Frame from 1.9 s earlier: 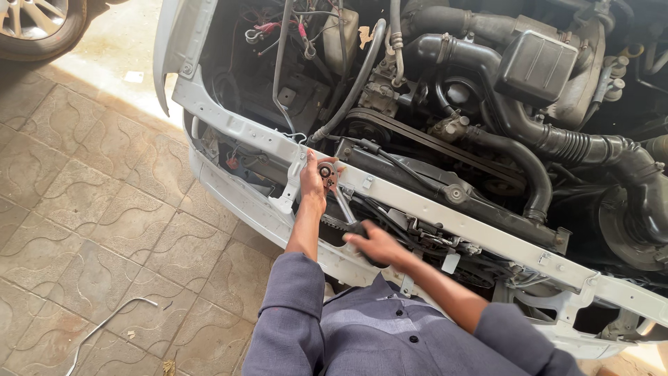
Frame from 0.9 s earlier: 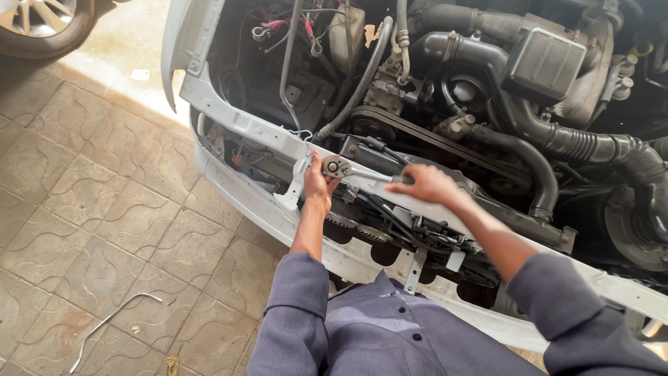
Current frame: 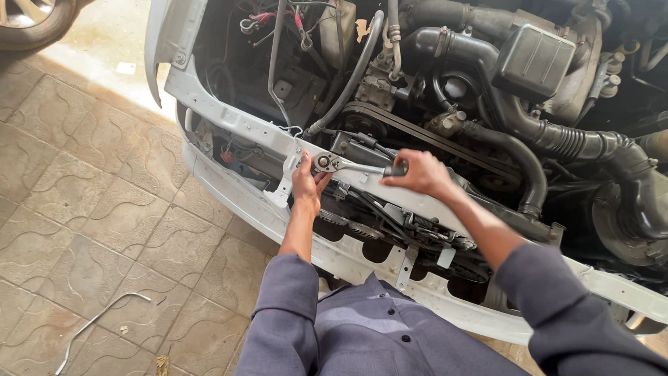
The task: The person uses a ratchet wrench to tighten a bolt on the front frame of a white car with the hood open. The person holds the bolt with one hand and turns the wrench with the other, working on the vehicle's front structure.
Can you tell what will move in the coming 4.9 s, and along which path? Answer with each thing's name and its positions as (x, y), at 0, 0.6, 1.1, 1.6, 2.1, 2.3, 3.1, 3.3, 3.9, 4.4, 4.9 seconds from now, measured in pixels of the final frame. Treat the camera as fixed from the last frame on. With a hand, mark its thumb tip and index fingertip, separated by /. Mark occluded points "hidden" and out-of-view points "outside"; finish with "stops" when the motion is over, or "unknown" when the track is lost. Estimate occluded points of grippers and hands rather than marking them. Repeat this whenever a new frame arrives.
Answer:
ratchet wrench with black grip: (367, 169) (356, 191) (355, 193) (367, 160) (340, 206) (358, 190) (359, 196) (343, 205) (369, 155) (353, 203) (363, 195)
right hand: (381, 184)/(397, 169) (366, 217)/(380, 208) (362, 223)/(377, 206) (392, 171)/(399, 141) (339, 249)/(351, 218) (386, 221)/(382, 188) (376, 232)/(384, 212) (349, 251)/(355, 236) (409, 159)/(399, 143) (367, 241)/(375, 225) (386, 227)/(388, 201)

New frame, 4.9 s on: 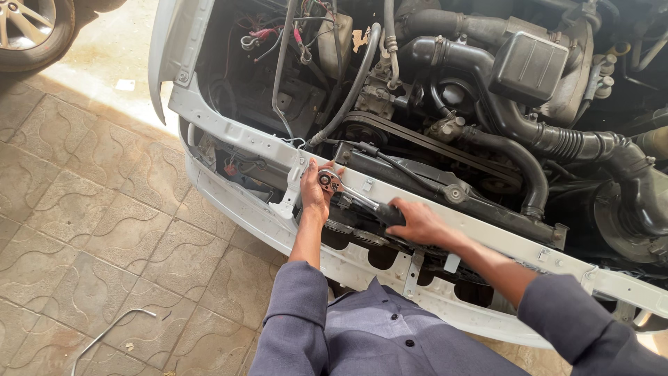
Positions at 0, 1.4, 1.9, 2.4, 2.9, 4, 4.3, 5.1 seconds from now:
ratchet wrench with black grip: (364, 201) (364, 198) (363, 201) (347, 210) (369, 177) (371, 178) (370, 173) (365, 191)
right hand: (387, 231)/(389, 206) (391, 227)/(398, 213) (388, 229)/(395, 214) (358, 247)/(369, 238) (406, 193)/(403, 178) (406, 193)/(407, 174) (405, 187)/(404, 170) (390, 217)/(394, 194)

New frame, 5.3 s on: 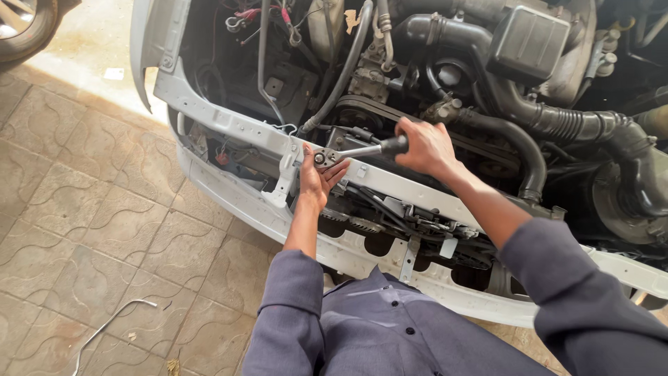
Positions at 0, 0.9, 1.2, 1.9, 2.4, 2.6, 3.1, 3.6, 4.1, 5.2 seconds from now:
ratchet wrench with black grip: (364, 151) (358, 182) (362, 150) (341, 199) (366, 145) (366, 155) (344, 197) (366, 153) (359, 182) (364, 162)
right hand: (401, 161)/(401, 137) (377, 210)/(389, 190) (393, 150)/(396, 137) (350, 241)/(358, 226) (404, 144)/(399, 130) (401, 163)/(398, 147) (359, 241)/(364, 219) (405, 160)/(398, 135) (390, 210)/(391, 191) (393, 177)/(396, 160)

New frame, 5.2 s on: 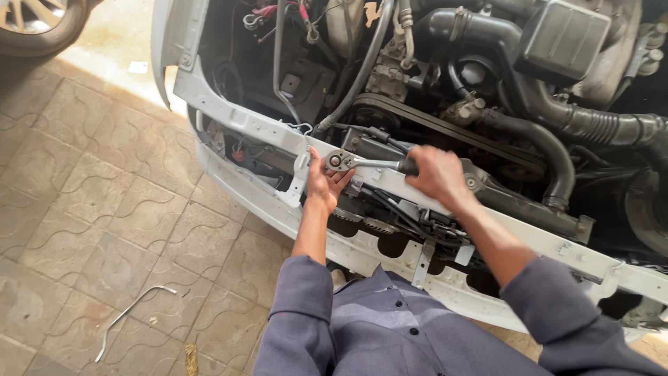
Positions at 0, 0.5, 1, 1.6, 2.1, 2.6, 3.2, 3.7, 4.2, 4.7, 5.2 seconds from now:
ratchet wrench with black grip: (378, 164) (347, 200) (365, 195) (356, 199) (371, 188) (378, 166) (362, 190) (378, 151) (355, 195) (369, 182) (376, 155)
right hand: (407, 179)/(410, 163) (353, 241)/(364, 221) (381, 226)/(388, 210) (360, 232)/(369, 230) (393, 214)/(401, 194) (405, 174)/(413, 167) (382, 224)/(391, 203) (420, 145)/(414, 131) (366, 240)/(375, 223) (401, 207)/(400, 186) (423, 160)/(417, 147)

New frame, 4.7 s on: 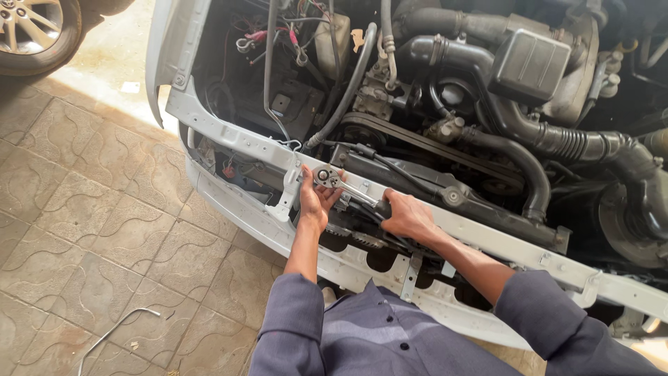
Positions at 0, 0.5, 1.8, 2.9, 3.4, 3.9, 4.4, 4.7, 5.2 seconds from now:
ratchet wrench with black grip: (360, 195) (367, 169) (365, 162) (363, 159) (348, 212) (365, 192) (369, 179) (345, 213) (369, 186)
right hand: (390, 220)/(390, 199) (412, 174)/(405, 162) (401, 162)/(400, 148) (402, 158)/(401, 143) (359, 258)/(366, 242) (400, 215)/(402, 190) (400, 196)/(398, 172) (354, 260)/(362, 241) (397, 209)/(401, 186)

